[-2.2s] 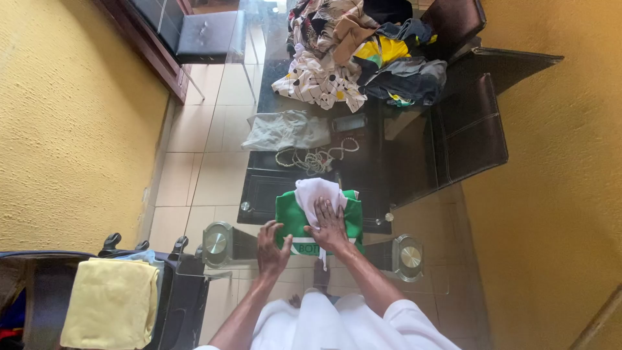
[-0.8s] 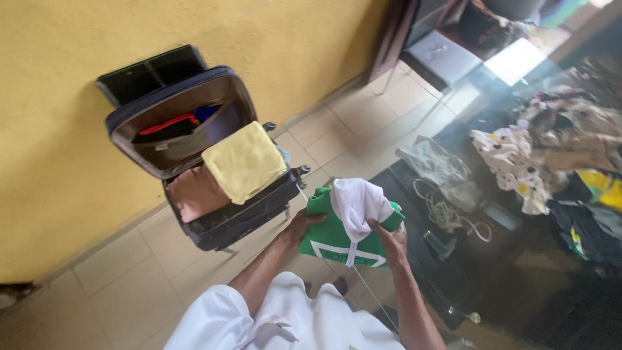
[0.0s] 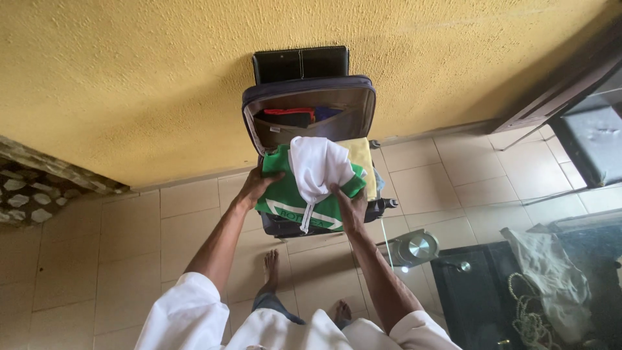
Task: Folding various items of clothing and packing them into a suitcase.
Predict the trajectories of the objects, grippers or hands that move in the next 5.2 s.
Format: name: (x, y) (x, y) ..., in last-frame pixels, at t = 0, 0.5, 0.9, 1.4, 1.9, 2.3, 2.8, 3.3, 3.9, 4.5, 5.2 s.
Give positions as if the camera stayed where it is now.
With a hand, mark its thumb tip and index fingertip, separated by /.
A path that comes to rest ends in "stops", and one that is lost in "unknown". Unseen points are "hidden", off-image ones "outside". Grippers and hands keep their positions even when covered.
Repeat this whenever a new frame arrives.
green and white hoodie: (311, 185) (273, 148) (267, 173) (259, 157) (266, 164) (264, 165) (262, 175) (262, 171) (280, 191) hidden hidden
left hand: (284, 177)/(281, 165) (264, 145)/(269, 143) (270, 159)/(269, 148) (257, 170)/(247, 157) (273, 180)/(263, 170) (276, 181)/(261, 167) (275, 181)/(282, 165) (276, 170)/(281, 161) (389, 257)/(400, 250) outside outside
right hand: (333, 186)/(348, 177) (281, 172)/(303, 175) (271, 197)/(283, 200) (272, 181)/(294, 170) (259, 196)/(275, 174) (260, 198)/(274, 176) (250, 208)/(275, 184) (267, 203)/(283, 189) (388, 292)/(404, 292) outside outside

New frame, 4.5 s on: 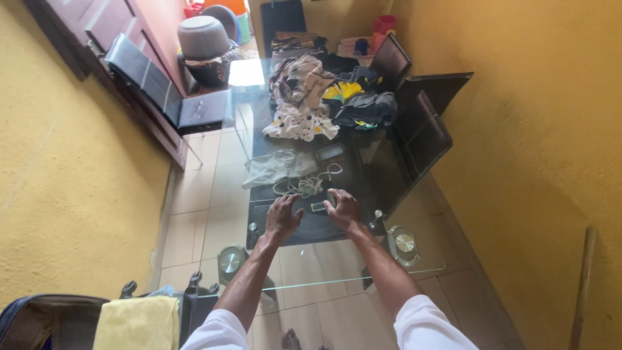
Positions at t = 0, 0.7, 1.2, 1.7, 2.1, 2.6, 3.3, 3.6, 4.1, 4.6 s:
navy trousers: (333, 107) (333, 107) (333, 107) (333, 107) (328, 96) (328, 102) (333, 179) (352, 70) (331, 109) (318, 174)
left hand: (303, 211)/(299, 194) (313, 152)/(311, 141) (320, 137)/(318, 126) (318, 136)/(315, 130) (315, 135)/(312, 129) (312, 117)/(312, 120) (333, 172)/(339, 163) (321, 159)/(319, 148) (309, 138)/(321, 144) (297, 169)/(306, 172)
right hand: (325, 202)/(330, 190) (331, 149)/(335, 142) (336, 128)/(340, 122) (328, 100)/(338, 96) (332, 82)/(336, 87) (328, 92)/(330, 101) (341, 130)/(335, 137) (352, 32)/(360, 25) (327, 60)/(329, 45) (333, 144)/(334, 138)

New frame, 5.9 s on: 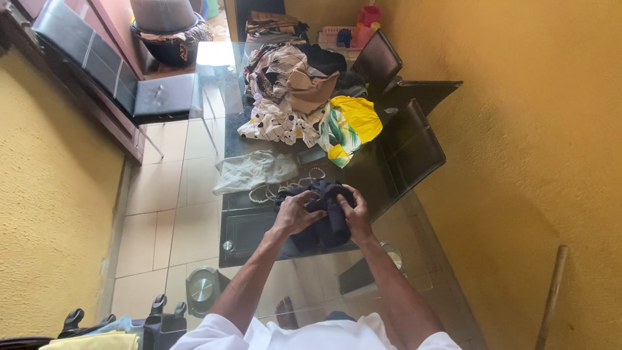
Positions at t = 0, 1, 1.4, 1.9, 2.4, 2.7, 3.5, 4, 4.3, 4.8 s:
navy trousers: (317, 214) (339, 275) (336, 320) outside outside outside outside outside outside (323, 347)
left hand: (325, 212)/(320, 195) (339, 301)/(338, 288) outside outside outside outside outside outside outside outside/(257, 342)
right hand: (339, 196)/(340, 187) (385, 306)/(383, 267) outside/(376, 349) outside outside outside outside outside outside (415, 330)/(410, 322)

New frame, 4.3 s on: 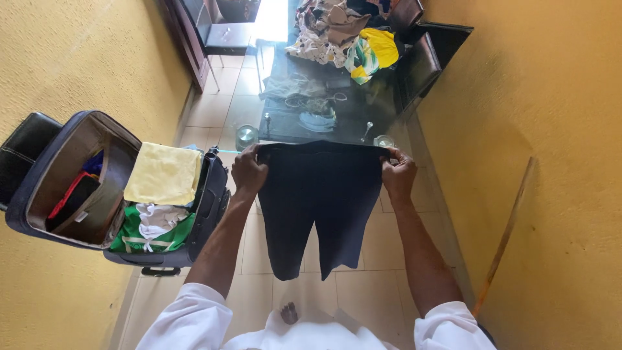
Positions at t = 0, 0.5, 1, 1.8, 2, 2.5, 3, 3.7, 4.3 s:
navy trousers: (317, 199) (311, 176) (310, 135) (308, 128) (306, 126) (300, 134) stops
left hand: (260, 159)/(264, 145) (263, 126)/(264, 111) (268, 67)/(266, 60) (273, 39)/(273, 36) (277, 43)/(274, 39) (297, 119)/(292, 102) (299, 147)/(293, 132) (318, 146)/(313, 126) (338, 135)/(327, 117)
right hand: (383, 155)/(384, 148) (376, 126)/(373, 117) (363, 75)/(362, 67) (345, 48)/(344, 44) (339, 45)/(343, 38) (323, 106)/(327, 99) (327, 141)/(330, 131) (334, 132)/(341, 122) (340, 109)/(344, 100)

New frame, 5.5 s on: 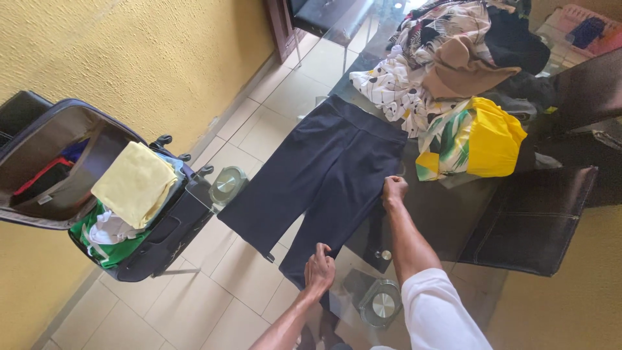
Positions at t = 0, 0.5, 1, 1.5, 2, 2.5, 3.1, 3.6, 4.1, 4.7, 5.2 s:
navy trousers: (319, 185) (303, 182) (282, 182) (287, 179) (290, 180) (291, 179) (287, 178) (294, 175) (293, 173) (291, 184) (281, 199)
left hand: (328, 255)/(327, 250) (313, 241)/(307, 235) (242, 202)/(238, 195) (233, 229)/(230, 217) (229, 221)/(238, 216) (224, 218)/(232, 207) (217, 215)/(219, 208) (245, 189)/(245, 185) (222, 185)/(224, 180) (208, 238)/(213, 235) (190, 259)/(197, 259)
right hand: (386, 180)/(387, 180) (366, 148)/(367, 139) (284, 129)/(289, 119) (284, 200)/(290, 204) (264, 226)/(267, 231) (263, 226)/(271, 223) (247, 233)/(257, 232) (256, 233)/(273, 238) (253, 246)/(261, 251) (239, 256)/(249, 253) (224, 281)/(234, 281)

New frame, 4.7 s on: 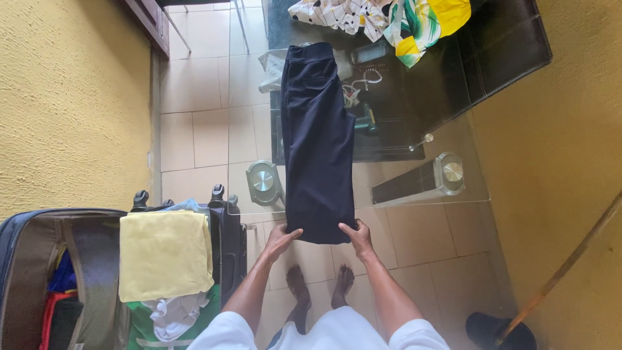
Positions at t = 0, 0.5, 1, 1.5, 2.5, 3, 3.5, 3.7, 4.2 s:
navy trousers: (318, 146) (321, 167) (333, 205) (347, 218) (337, 155) (333, 135) (326, 118) (322, 116) (321, 120)
left hand: (302, 233)/(298, 231) (307, 259)/(306, 258) (322, 293)/(313, 288) (330, 311)/(325, 300) (307, 182)/(303, 153) (296, 101)/(297, 99) (292, 63)/(293, 66) (290, 57)/(292, 61) (309, 82)/(299, 72)
right hand: (341, 224)/(341, 219) (342, 255)/(345, 250) (359, 278)/(356, 269) (372, 303)/(370, 298) (376, 176)/(375, 152) (367, 107)/(364, 91) (351, 63)/(349, 67) (347, 57)/(346, 62) (331, 84)/(339, 76)

